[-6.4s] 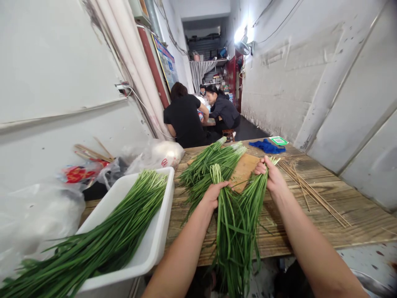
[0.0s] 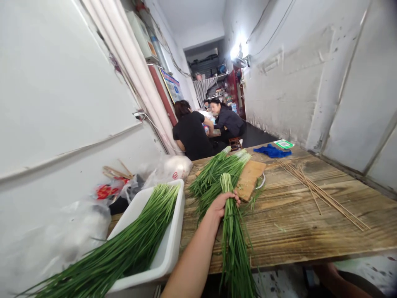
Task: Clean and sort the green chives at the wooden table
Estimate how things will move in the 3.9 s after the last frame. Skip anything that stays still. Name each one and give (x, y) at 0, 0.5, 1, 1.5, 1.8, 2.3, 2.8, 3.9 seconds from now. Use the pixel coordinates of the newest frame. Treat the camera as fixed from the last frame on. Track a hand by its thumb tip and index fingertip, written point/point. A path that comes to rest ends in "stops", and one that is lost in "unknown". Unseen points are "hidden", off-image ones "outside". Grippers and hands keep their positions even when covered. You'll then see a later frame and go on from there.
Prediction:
thin bunch of chive stalks: hidden hidden hidden (240, 191) (241, 189) (250, 191) (263, 209) (260, 212)
left hand: (236, 197)/(236, 194) (237, 197)/(238, 192) (242, 199)/(247, 197) (239, 193)/(240, 195) (240, 193)/(239, 196) (240, 195)/(241, 196) (243, 197)/(247, 198) (244, 197)/(244, 198)

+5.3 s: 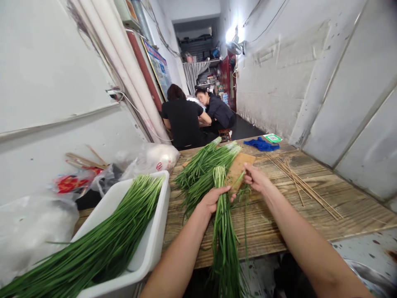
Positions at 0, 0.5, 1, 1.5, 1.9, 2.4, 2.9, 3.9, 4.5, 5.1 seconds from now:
thin bunch of chive stalks: (244, 199) (253, 207) (249, 207) (250, 205) (250, 191) (253, 186) (251, 192) (246, 200) (249, 199) (252, 193)
left hand: (231, 188)/(232, 190) (235, 193)/(235, 195) (235, 195)/(236, 197) (234, 192)/(234, 194) (230, 190)/(229, 192) (225, 186)/(225, 187) (223, 183)/(223, 184) (228, 184)/(227, 185) (230, 183)/(229, 188) (231, 189)/(228, 190)
right hand: (243, 162)/(246, 170) (230, 177)/(238, 180) (232, 174)/(239, 178) (235, 172)/(242, 175) (256, 158)/(258, 160) (271, 152)/(272, 155) (250, 161)/(253, 164) (236, 169)/(240, 172) (237, 170)/(243, 173) (246, 162)/(252, 167)

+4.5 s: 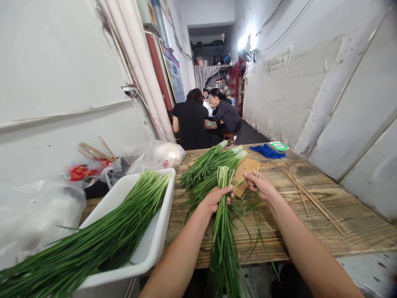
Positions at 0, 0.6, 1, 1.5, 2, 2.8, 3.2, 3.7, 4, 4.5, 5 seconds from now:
thin bunch of chive stalks: (254, 204) (256, 199) (258, 201) (260, 205) (263, 207) (258, 206) (257, 204) (262, 209) (255, 209) (249, 208) (251, 206)
right hand: (243, 174)/(249, 178) (253, 167)/(258, 173) (249, 170)/(253, 176) (244, 174)/(251, 180) (241, 182)/(239, 179) (243, 176)/(242, 178) (250, 169)/(251, 172) (242, 180)/(242, 177) (241, 174)/(240, 178) (242, 171)/(242, 176) (245, 171)/(246, 175)

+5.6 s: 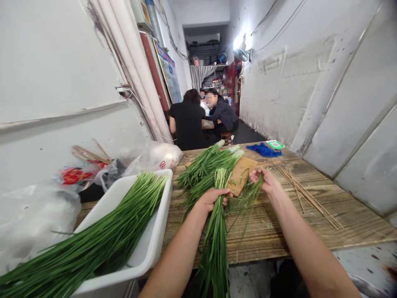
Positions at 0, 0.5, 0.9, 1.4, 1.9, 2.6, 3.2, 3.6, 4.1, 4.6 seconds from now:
thin bunch of chive stalks: (251, 195) (245, 211) (249, 210) (252, 209) (253, 209) (252, 209) (249, 210) (248, 208) (246, 211) (247, 212)
right hand: (255, 166)/(258, 171) (231, 179)/(239, 184) (233, 178)/(237, 184) (238, 178)/(237, 170) (235, 182)/(239, 185) (240, 175)/(245, 179) (235, 180)/(240, 183) (241, 171)/(245, 176) (233, 179)/(241, 183) (234, 176)/(239, 183)

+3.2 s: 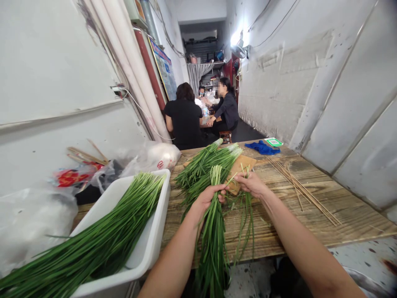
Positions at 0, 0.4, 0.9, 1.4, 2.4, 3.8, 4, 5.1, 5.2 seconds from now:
left hand: (227, 186)/(228, 188) (228, 186)/(229, 188) (231, 187)/(227, 188) (230, 185)/(227, 187) (222, 184)/(223, 186) (235, 189)/(231, 192) (234, 187)/(232, 192) (229, 184)/(227, 188) (228, 184)/(227, 188)
right hand: (233, 178)/(238, 181) (240, 169)/(243, 174) (232, 178)/(240, 181) (232, 175)/(237, 181) unknown

